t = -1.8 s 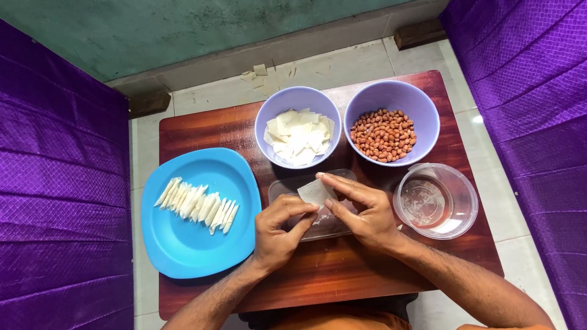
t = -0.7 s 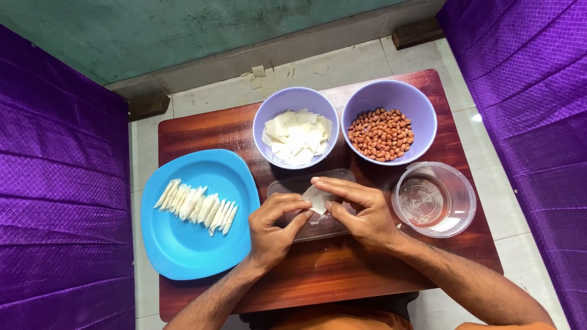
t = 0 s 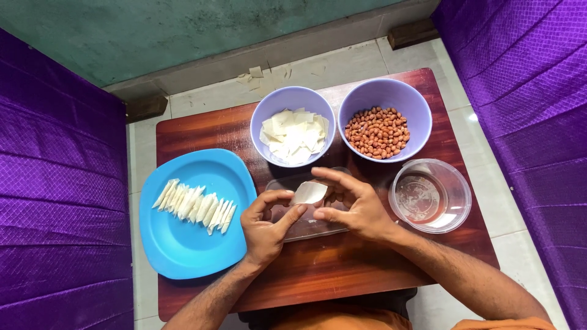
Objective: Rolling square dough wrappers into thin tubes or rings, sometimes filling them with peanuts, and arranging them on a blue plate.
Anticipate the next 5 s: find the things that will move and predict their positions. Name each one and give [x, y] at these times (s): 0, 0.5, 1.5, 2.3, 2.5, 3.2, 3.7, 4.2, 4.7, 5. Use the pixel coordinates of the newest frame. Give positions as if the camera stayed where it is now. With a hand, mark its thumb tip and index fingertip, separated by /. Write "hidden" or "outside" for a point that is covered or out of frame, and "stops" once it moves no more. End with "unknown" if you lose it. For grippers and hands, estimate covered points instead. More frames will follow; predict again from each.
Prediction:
square white dough wrapper: [309, 192] [310, 198] [312, 202] [316, 211] [314, 212] [305, 218] stops
left hand: [307, 209]/[295, 197] [313, 212]/[304, 200] [304, 202]/[307, 187] [311, 218]/[324, 205] [313, 218]/[323, 211] [339, 158]/[348, 143] [347, 135]/[349, 123] [345, 126]/[348, 120] [353, 131]/[355, 124] [351, 125]/[352, 121]
right hand: [313, 218]/[314, 168] [319, 205]/[317, 197] [315, 221]/[313, 206] [364, 205]/[356, 197] [385, 153]/[376, 140] [370, 130]/[365, 125] [382, 117]/[367, 113] [376, 122]/[371, 118] [380, 124]/[374, 121] [385, 131]/[377, 127]

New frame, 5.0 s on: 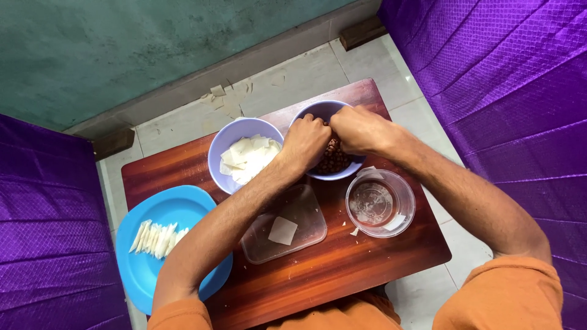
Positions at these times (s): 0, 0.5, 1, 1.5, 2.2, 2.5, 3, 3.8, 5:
square white dough wrapper: [283, 231] [283, 231] [283, 231] [283, 231] [294, 236] [295, 231] [291, 229] stops
left hand: [319, 136]/[320, 131] [315, 135]/[319, 127] [318, 140]/[317, 134] [295, 167]/[295, 168] [294, 248]/[293, 243] [294, 246]/[291, 239] [293, 245]/[291, 243] [291, 248]/[291, 246] [289, 247]/[289, 246]
right hand: [350, 138]/[343, 134] [342, 133]/[338, 134] [337, 136]/[334, 138] [304, 175]/[301, 174] [307, 239]/[305, 236] [306, 243]/[303, 239] [302, 246]/[299, 243] [298, 243]/[303, 242] [298, 243]/[296, 242]

